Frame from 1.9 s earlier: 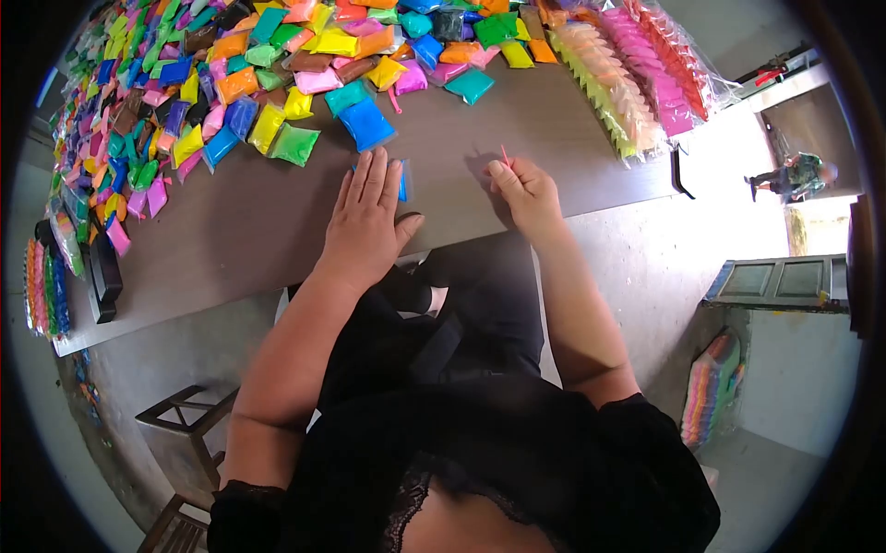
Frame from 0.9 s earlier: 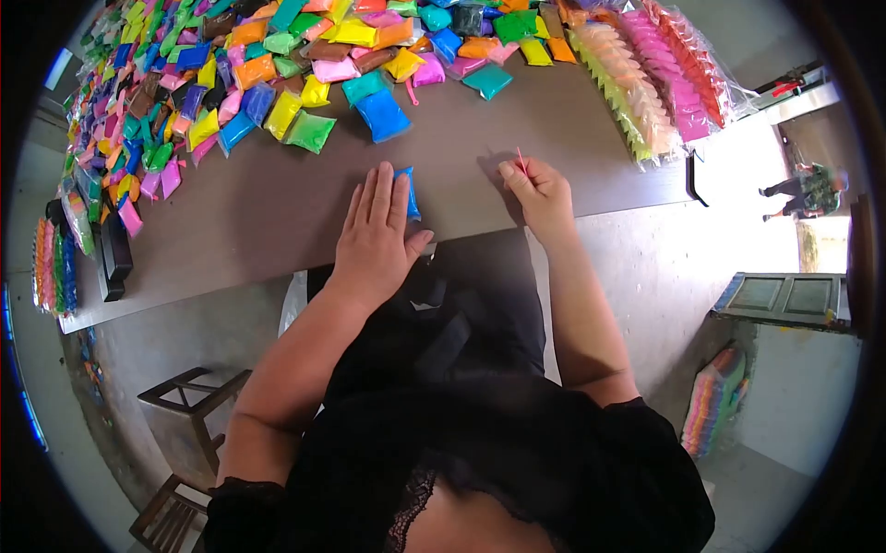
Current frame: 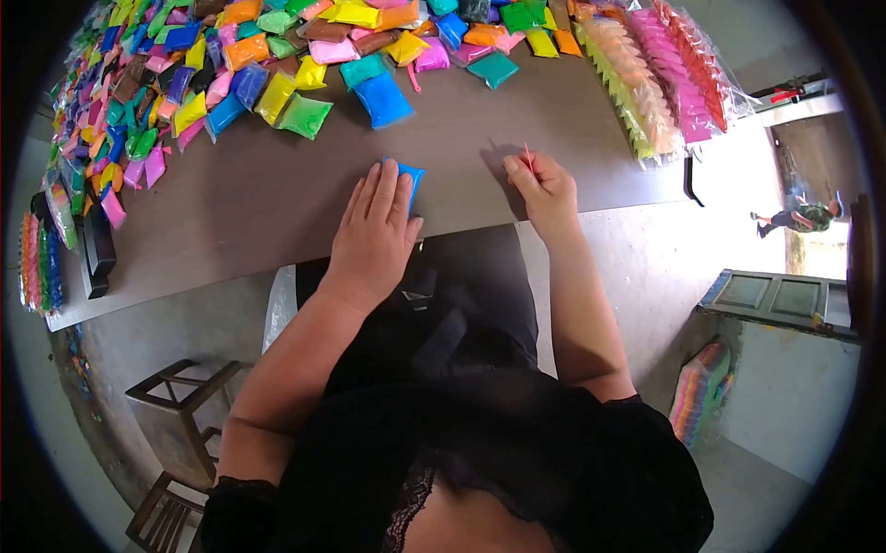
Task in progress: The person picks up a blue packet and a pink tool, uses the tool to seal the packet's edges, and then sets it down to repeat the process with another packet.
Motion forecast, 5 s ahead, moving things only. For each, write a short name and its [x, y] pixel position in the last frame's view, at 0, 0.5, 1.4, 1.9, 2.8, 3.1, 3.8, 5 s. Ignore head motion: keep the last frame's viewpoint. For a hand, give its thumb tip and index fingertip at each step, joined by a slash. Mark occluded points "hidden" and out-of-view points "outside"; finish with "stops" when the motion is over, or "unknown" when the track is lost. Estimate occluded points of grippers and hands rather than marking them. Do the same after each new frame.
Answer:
blue clay packet: [406, 185] [422, 167] [448, 145] [456, 154] [434, 120] [438, 122] [403, 133] [410, 132]
small pink tool: [529, 159] [454, 157] [496, 120] [493, 119] [473, 132] [468, 138] [441, 146] [455, 154]
left hand: [414, 220]/[404, 178] [419, 193]/[405, 170] [452, 148]/[453, 148] [452, 151]/[454, 150] [429, 127]/[436, 123] [440, 140]/[443, 127] [407, 130]/[403, 110] [435, 140]/[422, 95]
right hand: [508, 161]/[509, 168] [432, 176]/[433, 161] [467, 132]/[462, 133] [466, 130]/[461, 131] [450, 144]/[457, 136] [447, 148]/[461, 146] [432, 158]/[447, 150] [429, 161]/[441, 155]

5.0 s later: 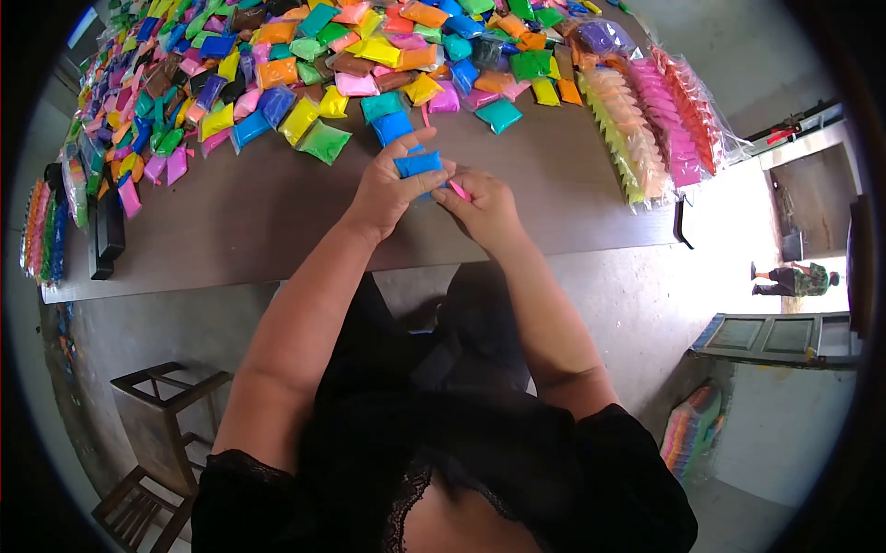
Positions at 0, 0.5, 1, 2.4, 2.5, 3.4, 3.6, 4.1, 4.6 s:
blue clay packet: [419, 167] [443, 156] [461, 146] [432, 166] [432, 167] [447, 157] [444, 163] [444, 164] [447, 158]
small pink tool: [458, 191] [484, 174] [503, 173] [471, 192] [472, 192] [483, 186] [484, 190] [483, 188] [488, 182]
left hand: [442, 176]/[433, 134] [427, 150]/[442, 147] [452, 175]/[452, 190] [439, 165]/[441, 166] [439, 160]/[443, 159] [383, 174]/[403, 195] outside outside outside
right hand: [435, 195]/[445, 191] [449, 181]/[455, 184] [472, 169]/[469, 181] [446, 197]/[460, 199] [445, 197]/[459, 199] [455, 185]/[467, 194] stops

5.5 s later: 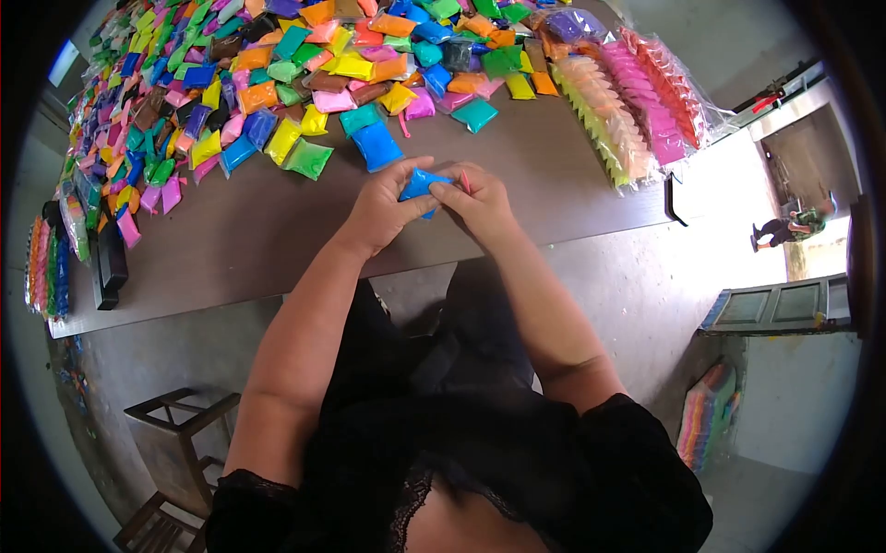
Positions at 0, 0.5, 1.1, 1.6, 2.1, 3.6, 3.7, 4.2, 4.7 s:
blue clay packet: [422, 188] [426, 189] [439, 184] [434, 191] [426, 176] [396, 183] [398, 183] [397, 189] [391, 193]
small pink tool: [465, 182] [467, 181] [483, 175] [486, 176] [470, 177] [427, 198] [431, 196] [432, 200] [421, 205]
left hand: [438, 196]/[432, 164] [423, 193]/[427, 178] [423, 186]/[430, 183] [428, 191]/[432, 185] [420, 182]/[418, 166] [397, 182]/[404, 158] [398, 181]/[404, 157] [383, 170]/[405, 163] [400, 183]/[413, 166]
right hand: [433, 189]/[434, 185] [439, 185]/[443, 190] [448, 182]/[450, 189] [449, 178]/[451, 183] [437, 182]/[437, 180] [417, 213]/[433, 201] [420, 211]/[434, 201] [423, 214]/[430, 205] [421, 213]/[421, 203]

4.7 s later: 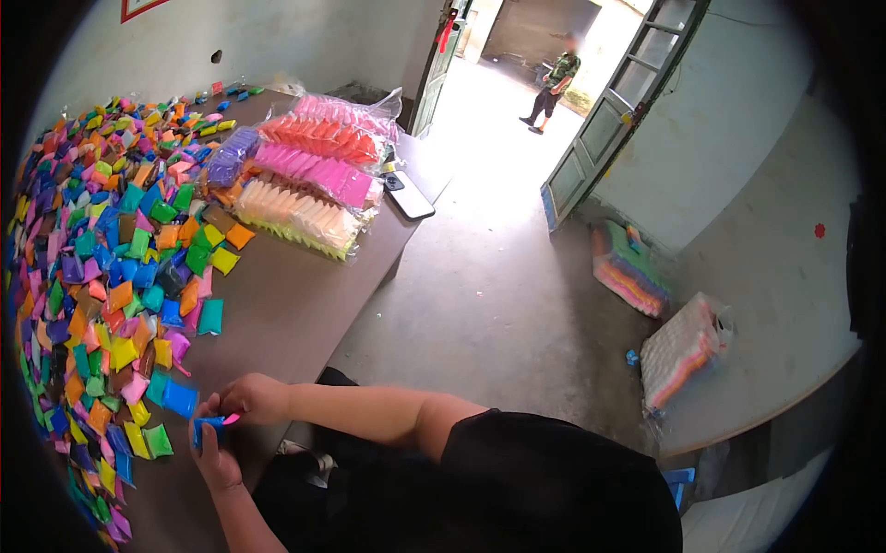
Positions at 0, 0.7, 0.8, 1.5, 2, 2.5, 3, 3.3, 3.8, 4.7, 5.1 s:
blue clay packet: [208, 430] [205, 432] [207, 431] [205, 432] [205, 435] [196, 418] [192, 401] [225, 398] [228, 395] [232, 402] [230, 405]
small pink tool: [231, 419] [231, 421] [231, 423] [231, 424] [232, 426] [234, 412] [241, 359] [284, 331] [295, 346] [293, 341] [282, 347]
left hand: [202, 424]/[203, 400] [202, 427]/[199, 406] [188, 425]/[194, 404] [193, 424]/[194, 405] [206, 426]/[193, 403] [204, 416]/[192, 391] [207, 394]/[186, 387] [253, 411]/[203, 381] [273, 411]/[235, 379] [240, 425]/[232, 399] [248, 434]/[233, 401]
right hand: [236, 424]/[230, 417] [236, 426]/[230, 420] [237, 425]/[231, 419] [238, 428]/[233, 420] [240, 429]/[231, 420] [228, 425]/[224, 417] [222, 374]/[229, 390] [265, 337]/[273, 343] [276, 349]/[287, 346] [274, 341]/[285, 341] [267, 345]/[278, 342]

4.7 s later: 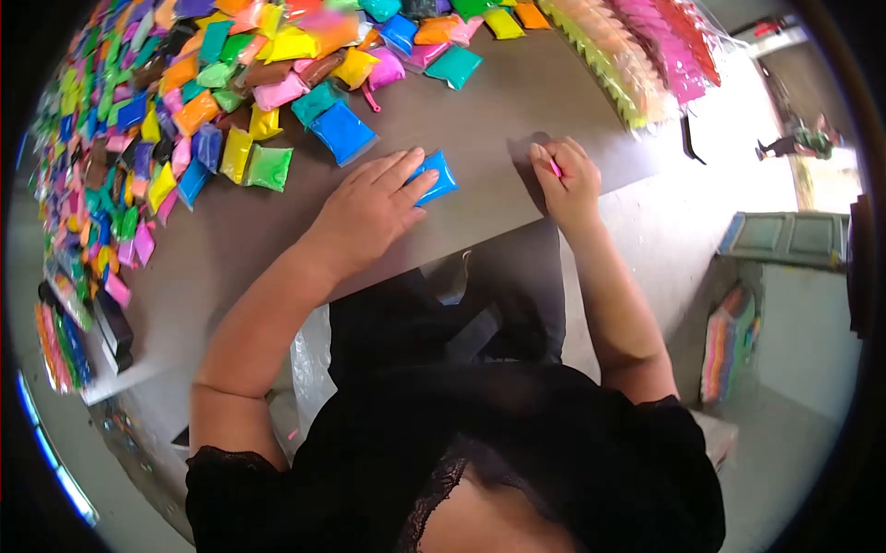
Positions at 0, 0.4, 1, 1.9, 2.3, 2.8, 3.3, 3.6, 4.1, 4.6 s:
blue clay packet: [431, 180] [425, 182] [425, 186] [211, 251] stops
blue clay packet: [343, 133] [343, 133] [343, 133] [381, 134] [416, 176] [367, 123] [375, 128] [385, 125] [400, 140] [397, 145]
small pink tool: [554, 167] [535, 163] [528, 166] [530, 172] [458, 159] [423, 142] [433, 148] [461, 135] [475, 141] [472, 148]
left hand: [414, 210]/[433, 176] [414, 226]/[431, 179] [422, 250]/[443, 192] [365, 151]/[383, 125] [423, 182]/[422, 117] [362, 115]/[385, 93] [336, 92]/[387, 86] [368, 110]/[390, 90] [413, 153]/[414, 130] [395, 135]/[403, 128]
right hand: [532, 150]/[542, 158] [519, 146]/[530, 153] [517, 156]/[524, 155] [520, 166]/[527, 163] [431, 170]/[435, 149] [384, 152]/[387, 160] [393, 160]/[396, 166] [421, 131]/[416, 140] [425, 143]/[425, 140] [426, 148]/[432, 153]

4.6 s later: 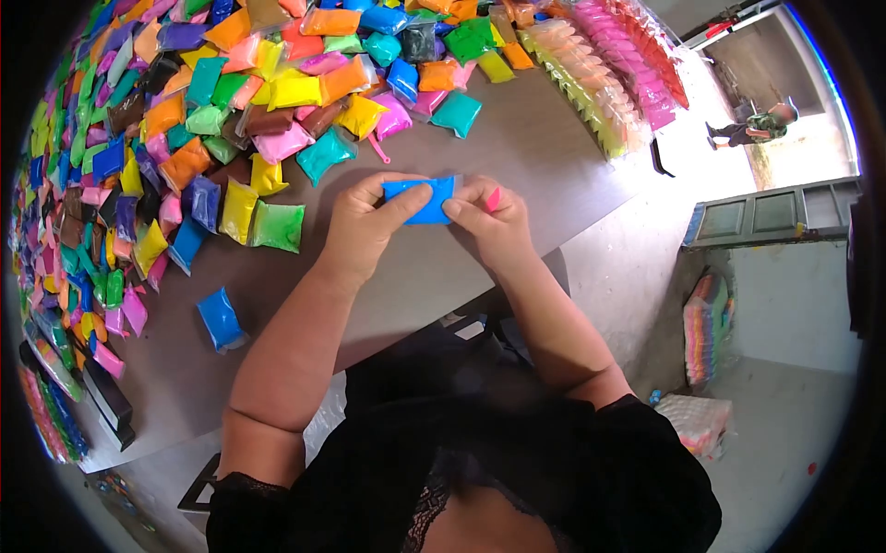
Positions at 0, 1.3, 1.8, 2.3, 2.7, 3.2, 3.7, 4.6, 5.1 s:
blue clay packet: [419, 200] [416, 180] [411, 194] [409, 199] [407, 189] [413, 182] [440, 165] stops
small pink tool: [493, 200] [480, 215] [466, 215] [458, 227] [453, 226] [459, 223] [481, 207] [492, 200] [497, 196]
left hand: [424, 193]/[427, 184] [411, 188]/[408, 179] [427, 201]/[437, 182] [390, 169]/[426, 162] [419, 190]/[432, 168] [425, 189]/[434, 162] [428, 200]/[432, 205] [430, 206]/[433, 210] [424, 197]/[436, 211]
right hand: [449, 202]/[454, 206] [432, 223]/[444, 224] [427, 223]/[436, 216] [423, 227]/[430, 219] [422, 226]/[431, 214] [427, 219]/[433, 212] [445, 198]/[444, 202] [454, 196]/[455, 212] [458, 193]/[454, 205]

